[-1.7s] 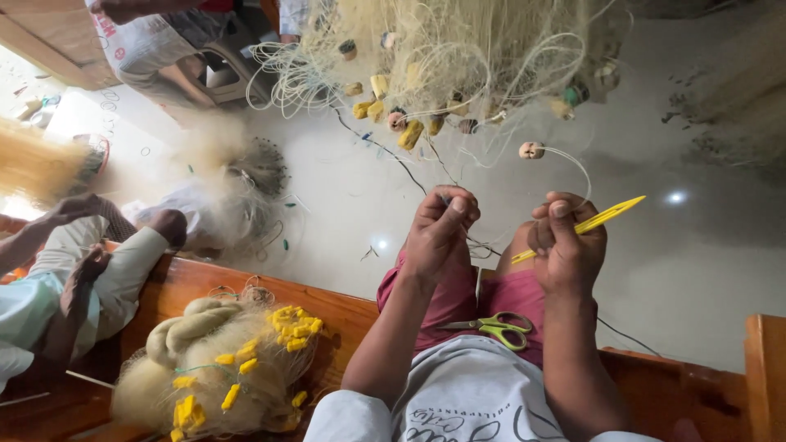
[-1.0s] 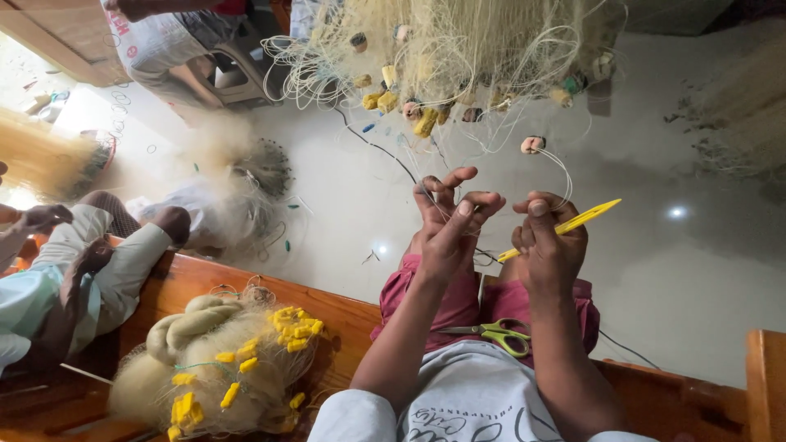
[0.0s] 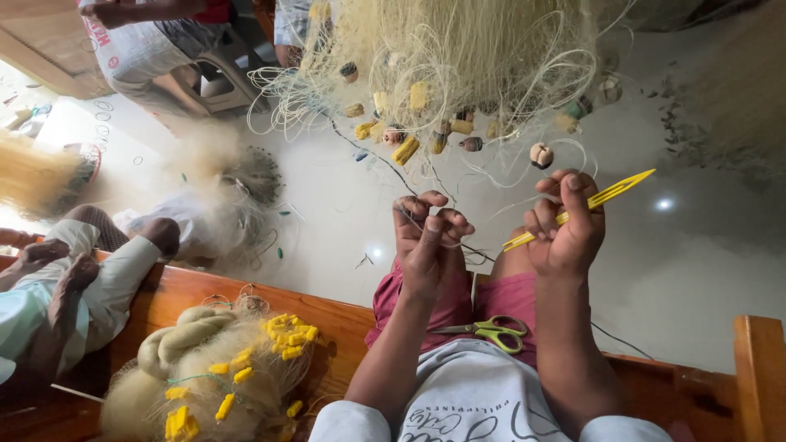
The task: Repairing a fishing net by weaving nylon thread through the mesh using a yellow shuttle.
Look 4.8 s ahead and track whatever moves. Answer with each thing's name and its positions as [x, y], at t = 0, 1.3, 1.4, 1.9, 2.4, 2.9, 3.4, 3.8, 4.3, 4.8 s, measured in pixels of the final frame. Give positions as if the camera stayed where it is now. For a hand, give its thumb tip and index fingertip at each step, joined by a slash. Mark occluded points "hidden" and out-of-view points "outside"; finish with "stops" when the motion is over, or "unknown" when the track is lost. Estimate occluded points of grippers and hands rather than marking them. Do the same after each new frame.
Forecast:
yellow netting shuttle: [585, 206] [564, 142] [555, 124] [445, 241] [479, 316] [514, 227] [479, 218] [497, 215] [468, 324] [471, 339]
nylon fishing net with floats: [448, 71] [424, 72] [423, 72] [439, 81] [458, 91] [450, 96] [433, 80] [422, 78] [427, 98] [446, 125]
left hand: [434, 218]/[418, 212] [469, 218]/[433, 201] [471, 222]/[435, 203] [477, 240]/[447, 214] [469, 230]/[453, 225] [460, 247]/[449, 232] [443, 225]/[452, 217] [443, 208]/[438, 204] [452, 223]/[439, 225] [457, 245]/[449, 244]
right hand: [571, 181]/[565, 177] [536, 165]/[502, 168] [517, 147]/[490, 160] [447, 237]/[445, 236] [493, 302]/[479, 292] [526, 232]/[520, 214] [481, 219]/[472, 201] [485, 234]/[486, 217] [467, 324]/[446, 306] [472, 339]/[450, 324]

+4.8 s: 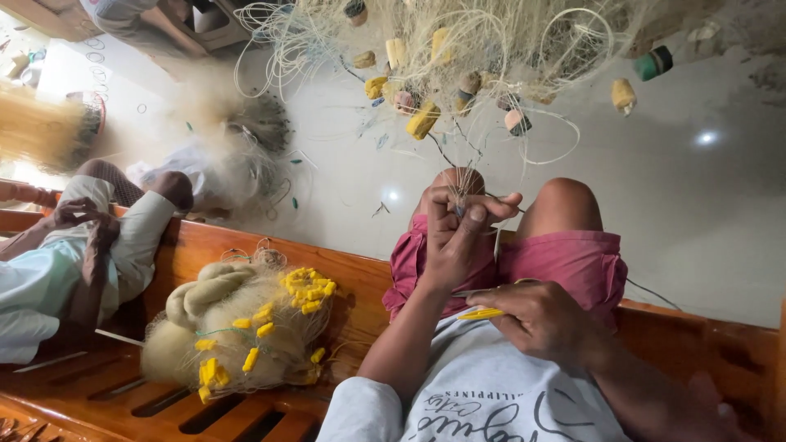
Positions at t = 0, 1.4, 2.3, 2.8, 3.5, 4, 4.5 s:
yellow netting shuttle: [489, 313] [543, 307] [511, 165] [761, 228] [527, 304] [502, 291] [466, 317]
nylon fishing net with floats: [467, 59] outside outside outside outside [433, 14] [425, 30]
left hand: [476, 211]/[467, 210] [476, 176]/[484, 177] [506, 159]/[511, 173] [506, 138]/[520, 144] [480, 133]/[506, 128] [421, 191]/[429, 193] [383, 223]/[392, 223]
right hand: [490, 314]/[466, 297] [508, 292]/[486, 279] [502, 184]/[523, 117] [738, 233]/[743, 260] [515, 306]/[502, 293] [499, 296]/[483, 283] [463, 318]/[443, 310]

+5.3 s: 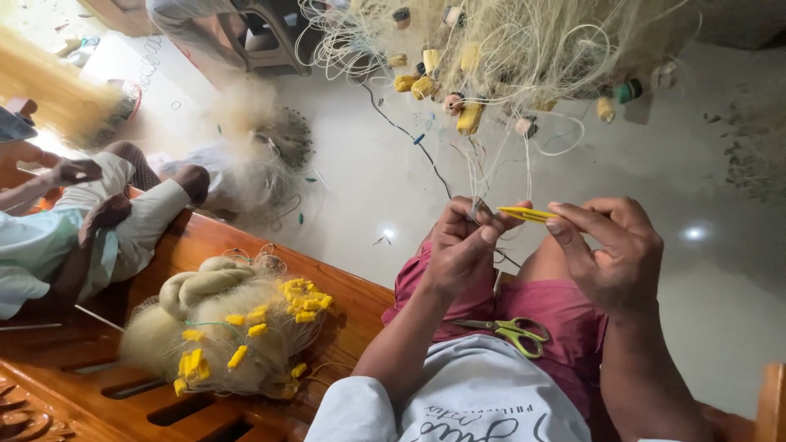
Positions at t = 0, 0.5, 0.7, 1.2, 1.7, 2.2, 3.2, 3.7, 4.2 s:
yellow netting shuttle: [533, 215] [541, 221] [504, 230] [556, 284] [509, 310] [623, 189] [503, 304] [613, 380] [589, 310]
nylon fishing net with floats: [497, 56] [516, 63] [526, 63] [537, 67] [521, 73] [490, 60] [498, 72] [513, 85] [515, 87]
left hand: [491, 233]/[481, 224] [507, 228]/[492, 218] [527, 234]/[519, 225] [515, 227]/[502, 224] [518, 234]/[492, 228] [509, 230]/[491, 223] [501, 238]/[484, 230] [494, 243]/[479, 235] [486, 241]/[468, 238]
right hand: [553, 221]/[560, 203] [542, 229]/[558, 197] [519, 232]/[518, 215] [535, 296]/[542, 271] [500, 327]/[493, 308] [635, 190]/[578, 187] [513, 306]/[507, 289] [645, 440]/[636, 417] [566, 323]/[555, 314]

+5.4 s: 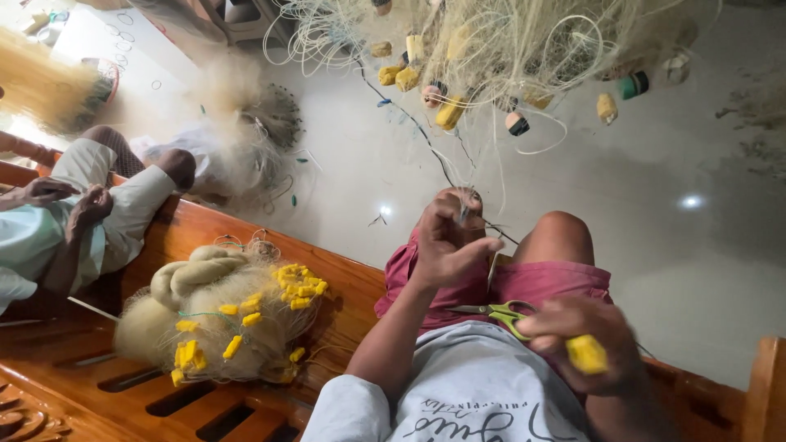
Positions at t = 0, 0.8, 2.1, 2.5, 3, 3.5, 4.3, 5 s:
yellow netting shuttle: [586, 352] [528, 209] [512, 316] [508, 280] [532, 186] [482, 239] [492, 192] [708, 267]
nylon fishing net with floats: [485, 55] [492, 57] [497, 43] [492, 50] [495, 45] [498, 39] [502, 31] [490, 42]
left hand: [497, 244]/[463, 225] [466, 214]/[458, 221] [477, 198]/[456, 198] [456, 209]/[449, 201] [444, 223]/[430, 212] [431, 206]/[408, 182] [458, 209]/[446, 173] [459, 219]/[446, 215]
right hand: [540, 341]/[528, 328] [542, 206]/[545, 191] [494, 320]/[487, 306] [496, 291]/[488, 279] [553, 194]/[497, 186] [499, 251]/[480, 244] [507, 202]/[501, 195] outside

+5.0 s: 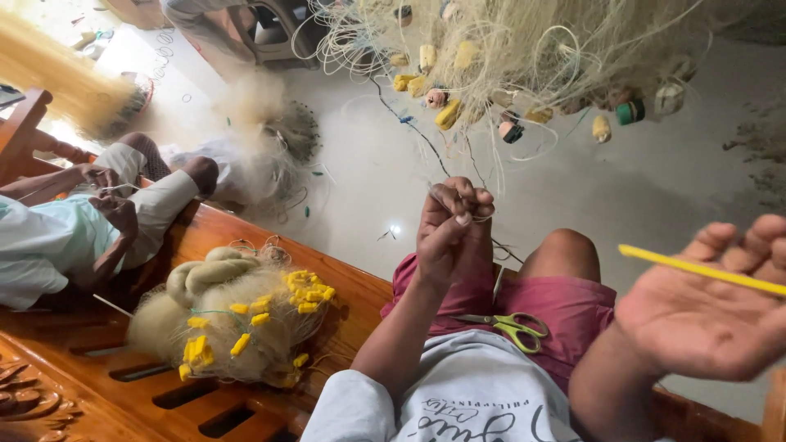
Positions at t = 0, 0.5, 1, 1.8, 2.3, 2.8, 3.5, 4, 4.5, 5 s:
yellow netting shuttle: [705, 270] [722, 302] [540, 281] [529, 252] [501, 224] [574, 345] [516, 293] [531, 321] [628, 273] [519, 258]
nylon fishing net with floats: [504, 59] [495, 61] [501, 57] [511, 57] [504, 62] [502, 67] [508, 68] [506, 73] [503, 78] [496, 78]
left hand: [470, 219]/[457, 215] [457, 219]/[448, 210] [452, 218]/[444, 209] [483, 226]/[446, 203] [472, 228]/[466, 218] [493, 238]/[482, 230] [474, 233]/[463, 225] [462, 230]/[465, 228] [460, 239]/[466, 240] [463, 222]/[454, 232]
right hand: outside [705, 322]/[691, 302] [539, 309]/[522, 298] [547, 271]/[522, 261] [524, 223]/[509, 213] [572, 368]/[570, 366] [498, 298]/[491, 285] [512, 326]/[499, 319] [593, 276]/[580, 281] [541, 261]/[534, 239]

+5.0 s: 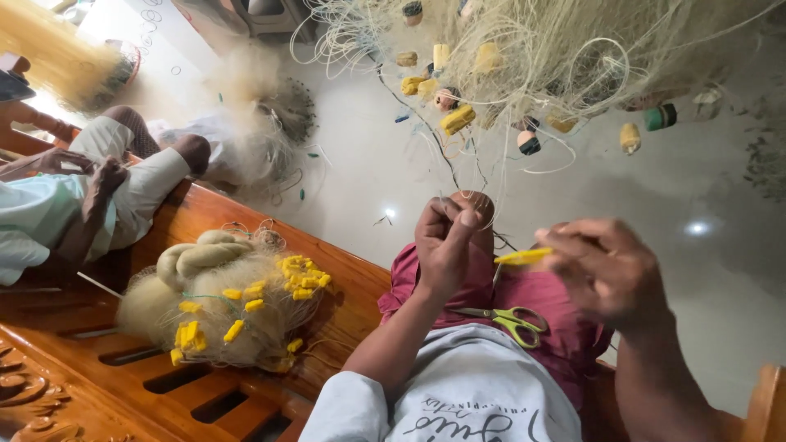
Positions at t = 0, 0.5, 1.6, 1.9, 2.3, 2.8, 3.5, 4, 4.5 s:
yellow netting shuttle: [528, 255] [517, 213] [544, 297] [538, 264] [531, 248] [525, 221] [526, 211] [561, 203] [750, 336]
nylon fishing net with floats: [516, 61] [535, 45] [563, 54] [545, 56] [531, 50] [528, 38] [546, 37] [559, 48] [547, 52]
left hand: [471, 216]/[461, 226] [505, 208]/[497, 213] [508, 206]/[494, 202] [494, 217]/[483, 211] [504, 240]/[488, 230] [493, 231]/[471, 212] [498, 224]/[468, 205] [525, 228]/[514, 196] [459, 203]/[462, 204]
right hand: [552, 260]/[545, 237] [520, 227]/[539, 190] [524, 301]/[513, 288] [552, 267]/[524, 283] [545, 257]/[529, 257] [541, 234]/[537, 216] [545, 224]/[564, 206] [557, 221]/[564, 206] [741, 350]/[728, 316]

